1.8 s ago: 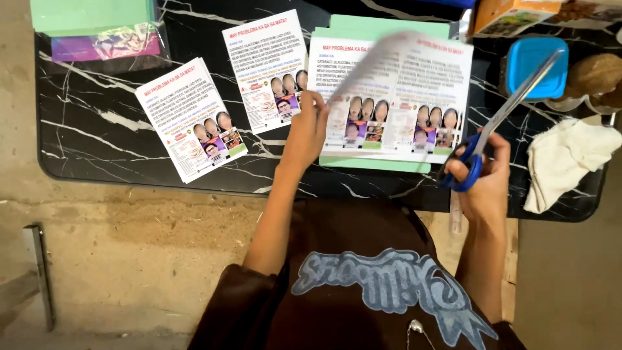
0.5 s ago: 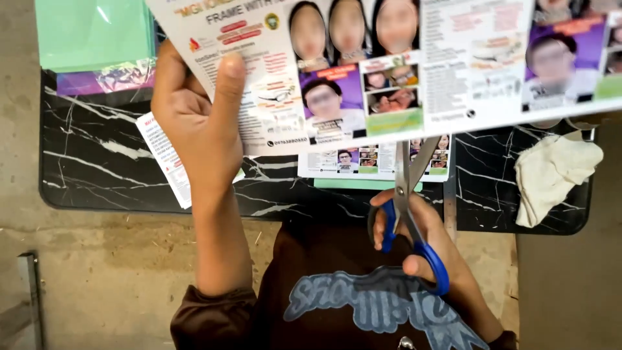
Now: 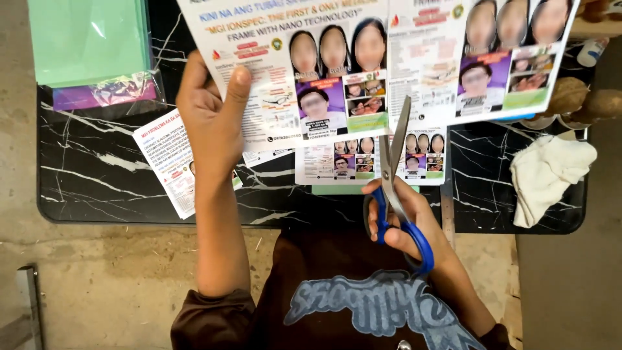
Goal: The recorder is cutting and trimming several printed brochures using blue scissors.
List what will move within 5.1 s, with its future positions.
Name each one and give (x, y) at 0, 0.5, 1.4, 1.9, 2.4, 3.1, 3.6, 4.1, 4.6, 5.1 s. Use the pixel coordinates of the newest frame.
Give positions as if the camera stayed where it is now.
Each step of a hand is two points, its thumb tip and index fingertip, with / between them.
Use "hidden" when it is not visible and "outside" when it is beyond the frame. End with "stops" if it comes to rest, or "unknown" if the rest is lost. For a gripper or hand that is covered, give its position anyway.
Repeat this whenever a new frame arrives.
blue-handled scissors: (391, 187) (389, 187) (389, 187) (389, 187) (389, 188) (393, 192) (394, 194) stops
printed eyewear brochure: (360, 63) (357, 76) (354, 84) (352, 89) (356, 90) (360, 95) (360, 97) (360, 99) stops
left hand: (243, 69)/(236, 58) (255, 82)/(245, 64) (253, 85)/(244, 79) (254, 86)/(247, 79) (257, 85)/(246, 73) (255, 84)/(243, 68) (256, 84)/(242, 64) (257, 87)/(244, 69) (261, 90)/(244, 70) (265, 95)/(249, 77)
right hand: (388, 235)/(365, 189) (386, 233)/(366, 188) (380, 229)/(366, 184) (378, 229)/(365, 184) (378, 227)/(366, 184) (376, 227)/(371, 191) (372, 226)/(373, 194) stops

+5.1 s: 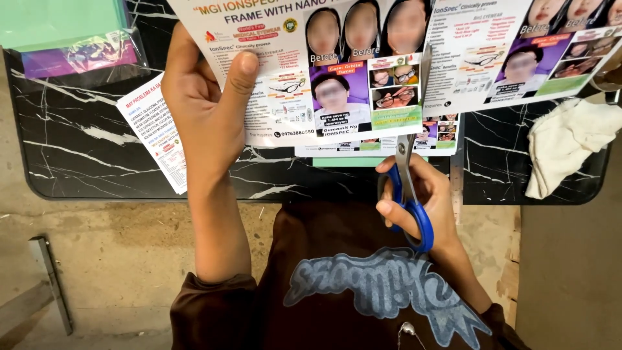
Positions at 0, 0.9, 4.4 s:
blue-handled scissors: (405, 175) (404, 174) (399, 194)
left hand: (251, 57)/(231, 34) (288, 70)/(274, 38) unknown
right hand: (378, 206)/(382, 171) (383, 207)/(380, 170) (377, 216)/(378, 193)

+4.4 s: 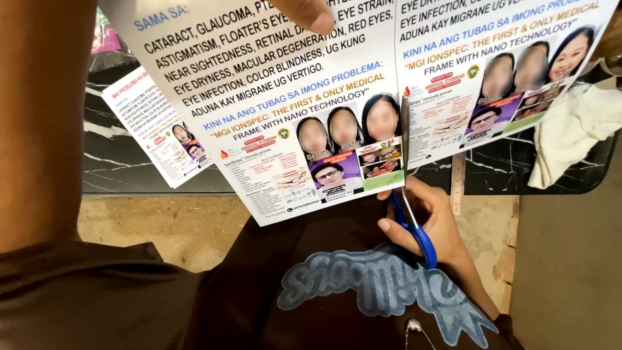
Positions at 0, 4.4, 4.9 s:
blue-handled scissors: (406, 202) (415, 227) (416, 231)
right hand: (383, 226)/(384, 200) (382, 227)/(377, 185) (381, 225)/(378, 184)

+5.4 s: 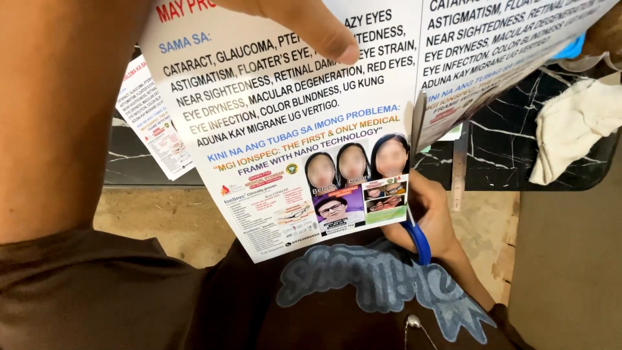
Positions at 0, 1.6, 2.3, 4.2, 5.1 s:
blue-handled scissors: (416, 231) (433, 238) (435, 243) (435, 236) (428, 231)
printed eyewear brochure: (326, 112) (341, 110) (332, 122) hidden (336, 128)
left hand: (301, 10)/(291, 7) (368, 57)/(331, 26) (365, 80)/(330, 66) unknown
right hand: (380, 217)/(378, 181) (392, 218)/(400, 170) (390, 226)/(396, 168) (390, 205)/(399, 160) (383, 208)/(397, 156)

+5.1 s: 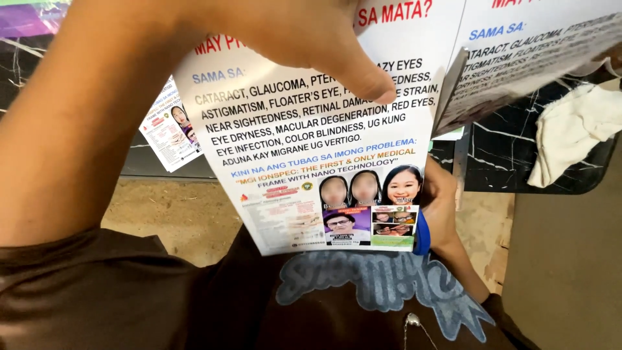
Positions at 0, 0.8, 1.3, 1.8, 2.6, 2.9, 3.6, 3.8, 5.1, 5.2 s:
blue-handled scissors: (423, 231) (426, 221) (429, 220) (424, 213) (426, 210) (426, 211) (417, 198) (396, 112) (422, 97) (422, 96)
printed eyewear brochure: hidden (328, 138) (328, 135) (332, 134) (331, 140) (330, 141) (326, 153) (315, 135) (166, 122) (152, 127)
left hand: (378, 97)/(359, 59) (398, 58)/(378, 40) (408, 40)/(398, 24) (413, 51)/(417, 22) (417, 68)/(419, 36) (418, 66)/(422, 34) (411, 77)/(423, 46) (371, 41)/(365, 13) (148, 90)/(149, 66) (128, 92)/(132, 68)
right hand: (378, 207)/(394, 156) (380, 196)/(394, 140) (384, 190)/(394, 142) (381, 179)/(391, 137) (386, 172)/(393, 136) (383, 176)/(394, 138) (382, 163)/(391, 130) (368, 136)/(384, 103) (403, 117)/(431, 91) (406, 115)/(430, 92)

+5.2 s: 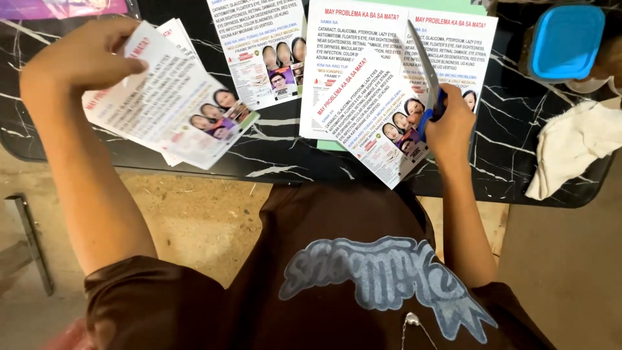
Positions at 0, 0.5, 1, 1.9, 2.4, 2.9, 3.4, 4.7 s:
blue-handled scissors: (432, 92) (432, 98) (436, 99) (441, 96) (436, 98) (429, 101) (434, 100) (472, 121)
printed eyewear flyer: (375, 121) (375, 121) (375, 121) (365, 119) (249, 69) (245, 46) (251, 36) (267, 28)
two-up printed brochure sheet: (398, 63) (398, 63) (398, 63) (398, 63) (398, 63) (398, 63) (398, 63) (420, 68)
left hand: (143, 68)/(148, 45) (129, 49)/(139, 29) (157, 60)/(159, 28) (312, 127)/(293, 110) (180, 48)/(174, 30) outside (225, 36)/(199, 1) (327, 76)/(312, 75)
right hand: (416, 111)/(441, 88) (427, 117)/(441, 92) (429, 117)/(443, 92) (415, 118)/(442, 92) (418, 119)/(444, 94) (414, 124)/(442, 98) (413, 120)/(440, 95) (448, 123)/(482, 102)

